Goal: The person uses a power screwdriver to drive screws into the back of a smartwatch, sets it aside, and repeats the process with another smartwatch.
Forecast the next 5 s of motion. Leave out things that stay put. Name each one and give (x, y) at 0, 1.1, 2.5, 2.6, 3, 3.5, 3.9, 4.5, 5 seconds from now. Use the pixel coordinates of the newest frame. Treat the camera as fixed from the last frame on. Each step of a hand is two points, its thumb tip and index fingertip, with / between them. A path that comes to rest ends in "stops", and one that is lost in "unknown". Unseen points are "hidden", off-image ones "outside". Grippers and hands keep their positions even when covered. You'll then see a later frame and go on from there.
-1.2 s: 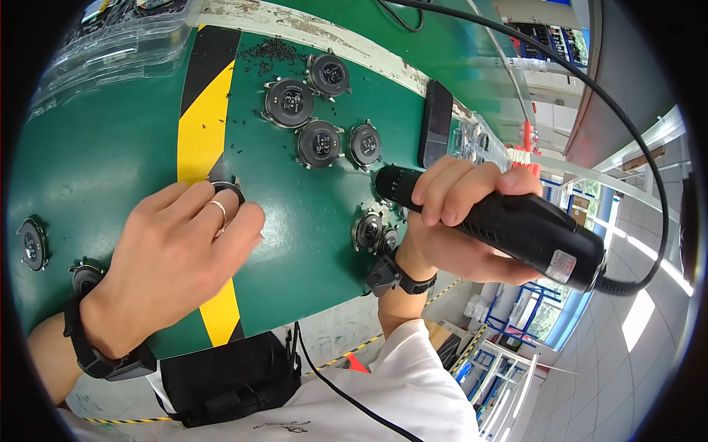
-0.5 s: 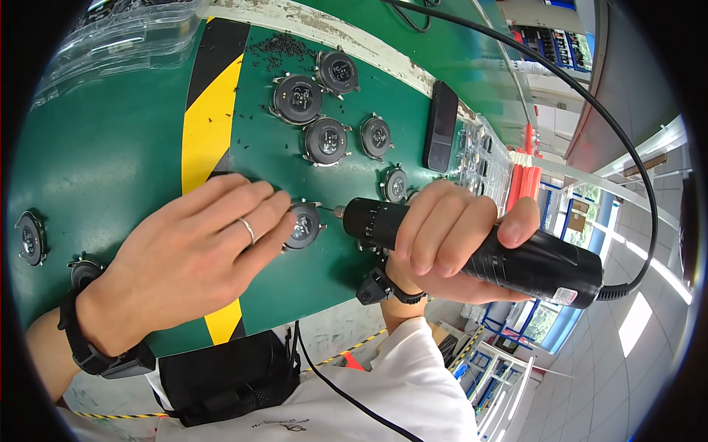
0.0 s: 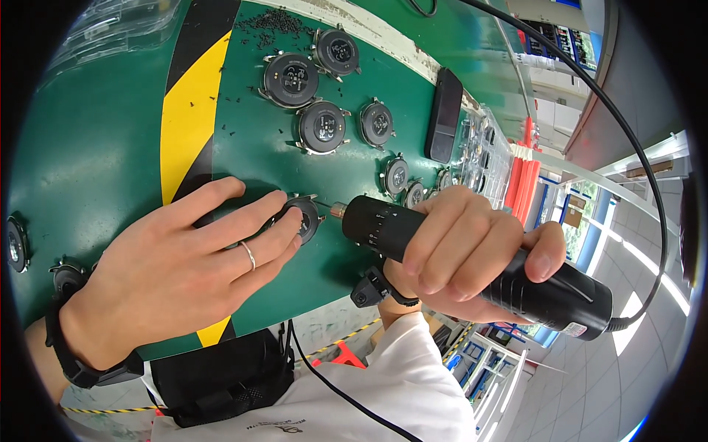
black power screwdriver: (476, 263) (470, 271) (450, 268) (448, 268) (446, 279) (447, 282) (420, 309) (399, 320) (369, 335)
round black smartwatch case: (297, 220) hidden (282, 222) (281, 222) (283, 225) (280, 224) (278, 223) (273, 227) (269, 230)
right hand: (546, 325)/(538, 270) (561, 333)/(525, 270) (541, 333)/(525, 266) (543, 332)/(519, 268) (537, 346)/(498, 293) (540, 330)/(518, 286) (466, 351)/(469, 333) (450, 362)/(445, 351) (407, 396)/(402, 374)

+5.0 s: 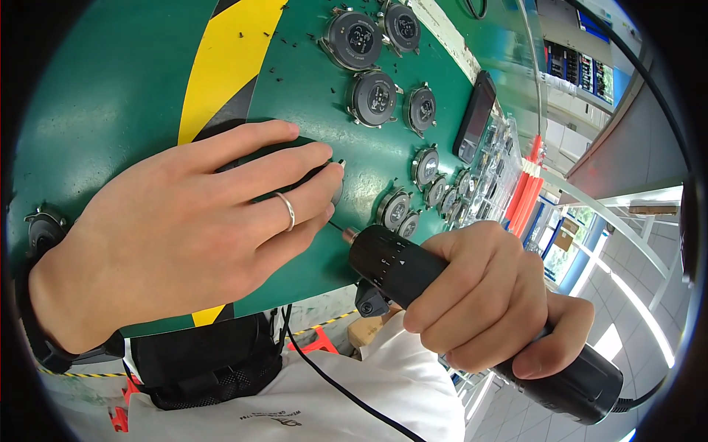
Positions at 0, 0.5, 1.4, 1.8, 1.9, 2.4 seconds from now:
right hand: (522, 386)/(528, 361) (506, 382)/(535, 359) (512, 386)/(541, 369) (522, 385)/(536, 368) (522, 386)/(530, 367) (500, 390)/(522, 368)

